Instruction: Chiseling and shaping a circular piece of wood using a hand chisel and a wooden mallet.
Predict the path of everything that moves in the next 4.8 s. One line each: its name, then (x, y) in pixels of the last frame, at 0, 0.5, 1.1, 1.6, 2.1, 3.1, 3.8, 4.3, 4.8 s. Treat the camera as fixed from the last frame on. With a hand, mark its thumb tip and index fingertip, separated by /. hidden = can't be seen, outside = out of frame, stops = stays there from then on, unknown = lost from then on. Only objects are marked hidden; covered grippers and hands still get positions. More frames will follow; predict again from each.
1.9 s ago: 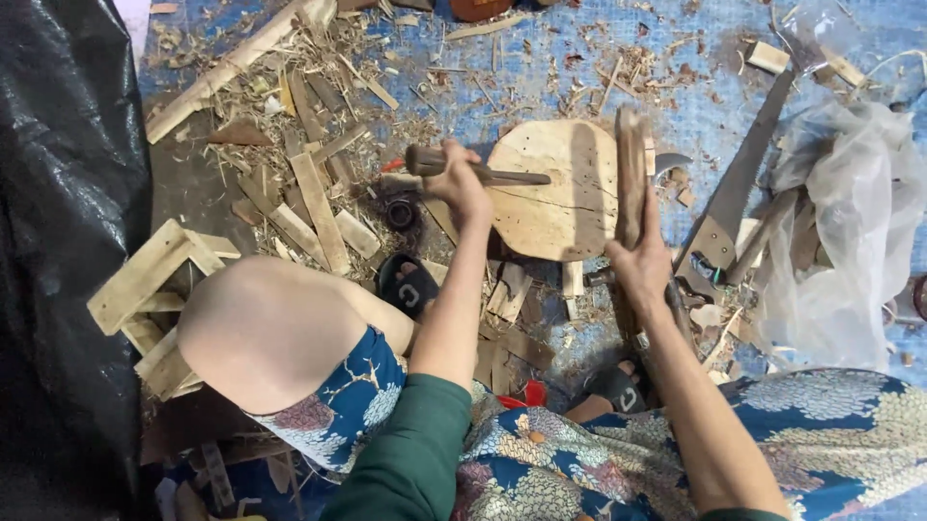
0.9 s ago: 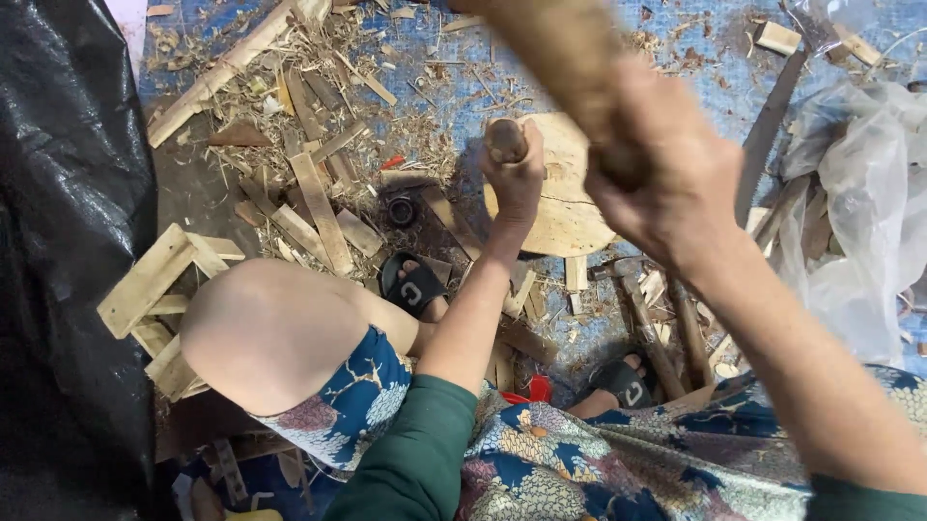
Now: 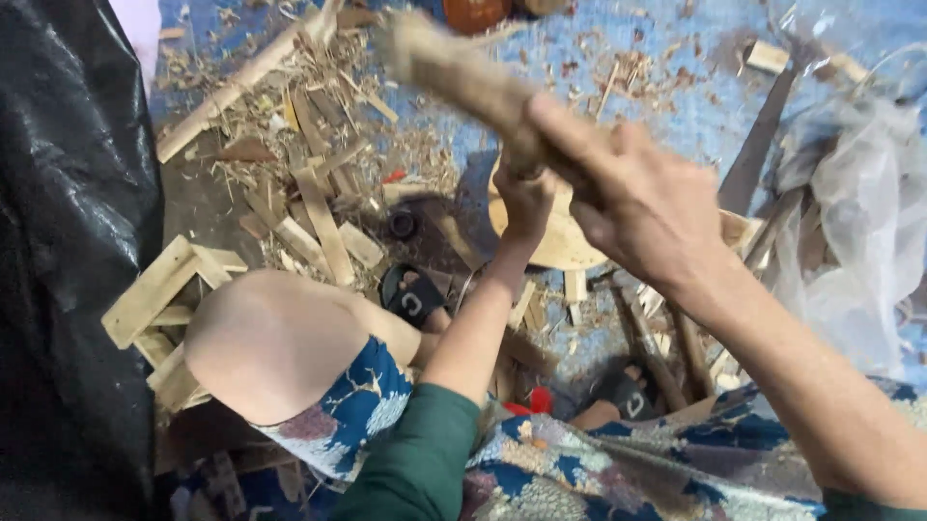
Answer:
hand chisel: (524, 162) (516, 157) (505, 150) (486, 183) (484, 169) (494, 174) stops
wooden club mallet: (558, 137) (580, 166) (644, 170) (644, 225) (643, 228) stops
left hand: (553, 136)/(540, 124) (564, 158)/(552, 146) (534, 127)/(535, 150) (455, 162)/(452, 171) (463, 131)/(456, 145) (475, 136)/(469, 151) stops
right hand: (581, 160)/(548, 109) (598, 161)/(551, 119) (610, 214)/(667, 141) (613, 244)/(667, 199) stops

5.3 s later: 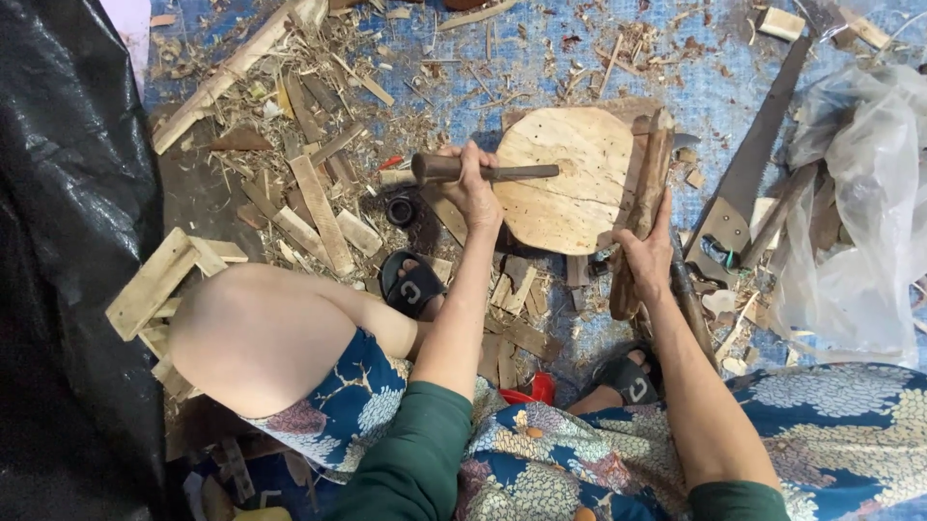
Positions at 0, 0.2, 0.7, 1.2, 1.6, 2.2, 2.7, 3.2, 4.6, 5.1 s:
round wooden disc: (563, 179) (563, 179) (563, 179) (563, 179) (563, 179) (563, 179) (563, 179) (563, 179) (586, 174) (585, 169)
hand chisel: (484, 172) (484, 168) (498, 162) (534, 156) (542, 153) (531, 152) (504, 189) (488, 158) (499, 162) (505, 151)
wooden club mallet: (643, 213) (640, 213) (557, 76) (561, 121) (585, 129) (629, 140) (687, 251) (681, 210) (640, 240) (617, 236)
left hand: (469, 139)/(462, 152) (478, 135)/(473, 148) (515, 145)/(501, 145) (552, 145)/(542, 140) (569, 153)/(554, 142) (555, 141)/(556, 150) (477, 160)/(477, 174) (477, 118)/(480, 136) (512, 166)/(505, 160) (510, 162)/(511, 148)
right hand: (606, 229)/(667, 183) (605, 234)/(662, 184) (583, 127)/(574, 41) (597, 157)/(575, 100) (622, 161)/(602, 92) (620, 185)/(652, 99) (659, 250)/(719, 235) (641, 214)/(710, 201) (602, 247)/(670, 226) (584, 249)/(646, 221)

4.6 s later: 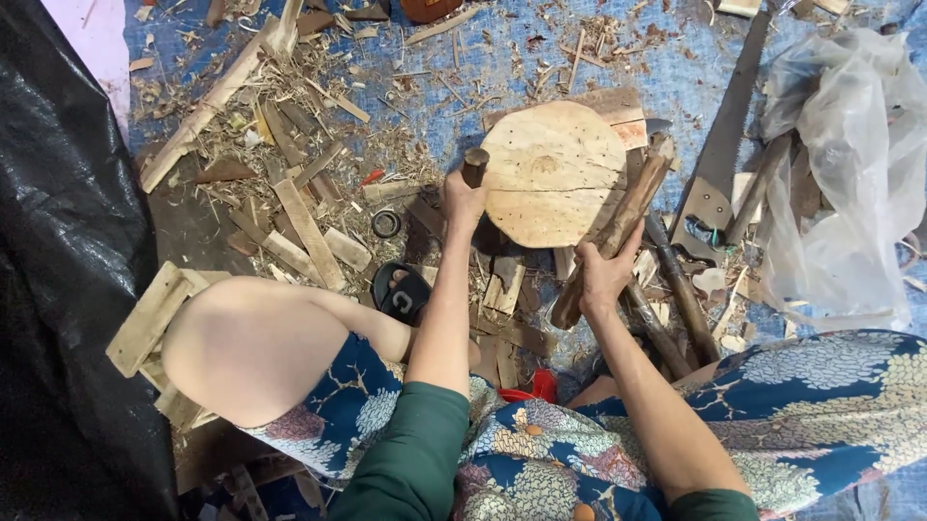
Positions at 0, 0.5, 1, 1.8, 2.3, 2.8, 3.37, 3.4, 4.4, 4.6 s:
hand chisel: (474, 171) (478, 160) (543, 144) (604, 195) (598, 173) (592, 181) (594, 214) (592, 212) (462, 149) (471, 150)
wooden club mallet: (617, 232) (594, 230) (631, 235) (655, 240) (761, 249) (673, 203) (668, 231) (665, 234) (623, 242) (624, 242)
left hand: (486, 173)/(480, 169) (484, 170)/(483, 156) (561, 136)/(562, 124) (644, 215)/(649, 189) (639, 174)/(628, 171) (628, 185)/(630, 169) (637, 227)/(645, 214) (635, 228)/(644, 218) (468, 110)/(471, 128) (482, 109)/(483, 127)
right hand: (581, 243)/(644, 215) (563, 246)/(620, 213) (602, 245)/(661, 220) (615, 242)/(690, 228) (667, 246)/(775, 245) (628, 252)/(708, 201) (614, 257)/(698, 213) (612, 258)/(697, 214) (592, 262)/(652, 219) (592, 262)/(653, 219)

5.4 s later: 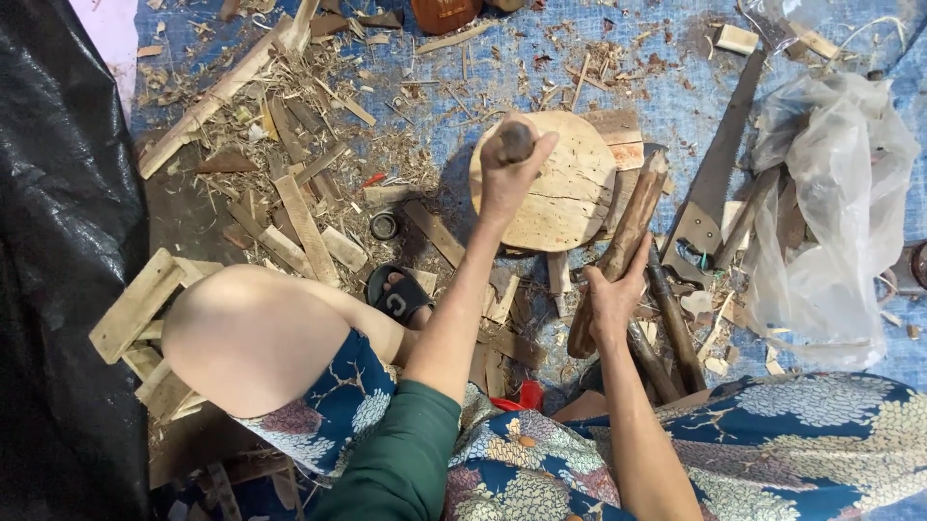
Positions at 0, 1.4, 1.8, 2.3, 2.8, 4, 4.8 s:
hand chisel: (514, 145) (588, 224) (589, 219) (600, 205) (602, 213) (582, 187) (589, 187)
wooden club mallet: (620, 253) (615, 247) (614, 253) (613, 253) (610, 255) (640, 218) (707, 212)
left hand: (559, 138)/(540, 147) (633, 237)/(620, 238) (630, 235)/(617, 230) (627, 219)/(639, 196) (640, 225)/(640, 215) (641, 174)/(620, 180) (632, 187)/(621, 179)
right hand: (593, 269)/(654, 232) (580, 254)/(644, 232) (589, 255)/(648, 229) (581, 266)/(636, 231) (579, 266)/(619, 239) (620, 274)/(687, 210) (641, 265)/(740, 223)

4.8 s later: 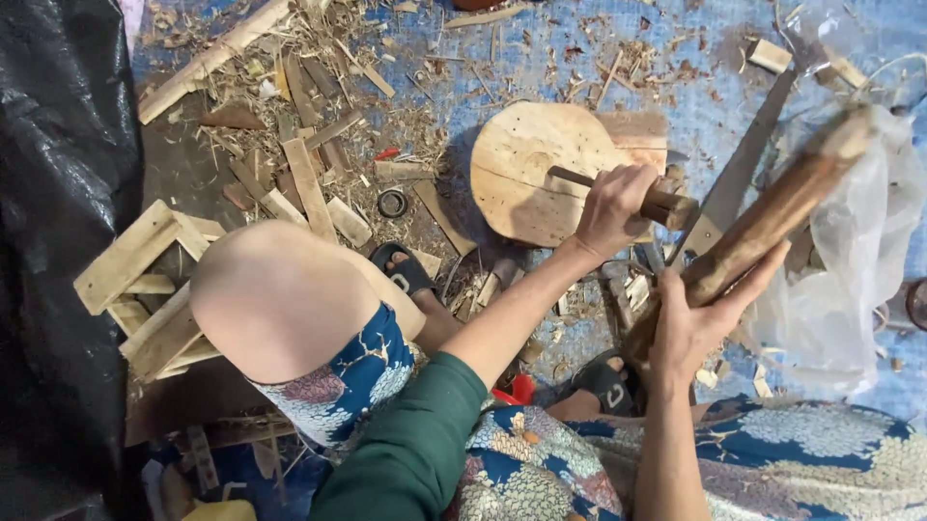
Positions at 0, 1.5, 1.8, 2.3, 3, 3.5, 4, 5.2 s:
round wooden disc: (546, 174) (546, 174) (546, 174) (546, 174) (546, 174) (579, 181) (567, 232) (615, 212)
hand chisel: (623, 194) (680, 192) (686, 195) (663, 232) (527, 140) (627, 131) stops
wooden club mallet: (750, 234) (722, 232) (727, 241) (685, 286) (617, 282) (595, 325) stops
left hand: (664, 199)/(655, 190) (668, 195)/(670, 201) (669, 199)/(669, 197) (665, 252)/(658, 254) (493, 145)/(478, 138) (518, 151)/(511, 158) (535, 129)/(517, 128) (548, 131)/(547, 143)
right hand: (670, 280)/(782, 250) (664, 281)/(761, 236) (661, 274)/(764, 236) (653, 275)/(717, 279) (593, 291)/(640, 275) (575, 267)/(613, 217) (622, 253)/(623, 253) (692, 243)/(657, 250)

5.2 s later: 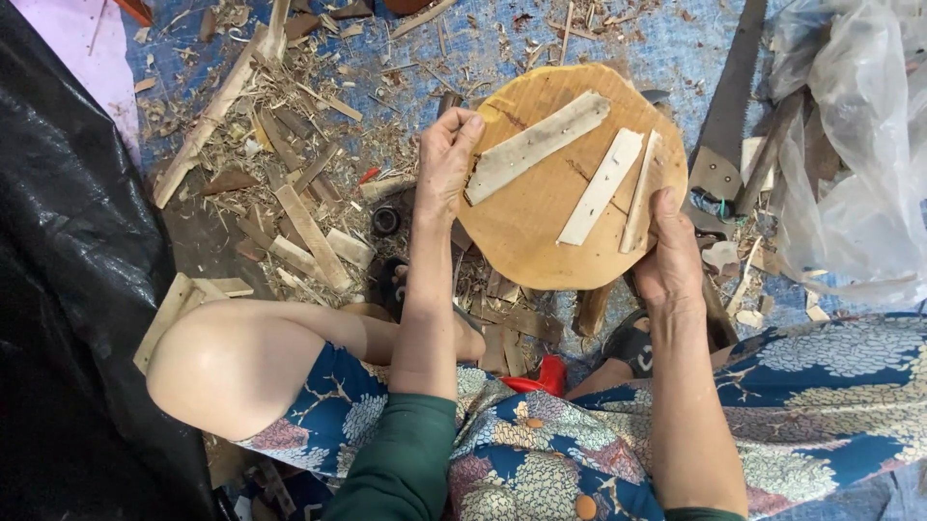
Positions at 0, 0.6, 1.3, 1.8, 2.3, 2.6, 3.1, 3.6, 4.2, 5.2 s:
round wooden disc: (569, 177) (571, 175) (578, 174) (581, 167) (567, 171) (466, 121) (459, 111) (511, 146) (523, 147) (523, 154)
wooden club mallet: (595, 297) (595, 297) (595, 297) (595, 297) (595, 297) (595, 297) (595, 297) (612, 246) (717, 217) (772, 245)
curved sickle knife: (714, 307) (714, 307) (714, 307) (714, 307) (714, 307) (714, 307) (714, 307) (714, 307) (714, 307) (747, 202)
left hand: (479, 116)/(484, 127) (502, 134)/(500, 113) (528, 154)/(510, 119) (519, 148)/(501, 113) (494, 135)/(482, 113) (407, 127)/(391, 123) (395, 143)/(379, 140) (457, 158)/(434, 163) (461, 170)/(443, 166) (539, 178)/(531, 143)
right hand: (670, 183)/(639, 200) (662, 195)/(652, 194) (652, 192)/(663, 179) (644, 190)/(665, 172) (667, 193)/(650, 182) (686, 206)/(686, 205) (676, 222)/(691, 217) (599, 246)/(636, 224) (697, 215)/(722, 201) (689, 239)/(710, 221)

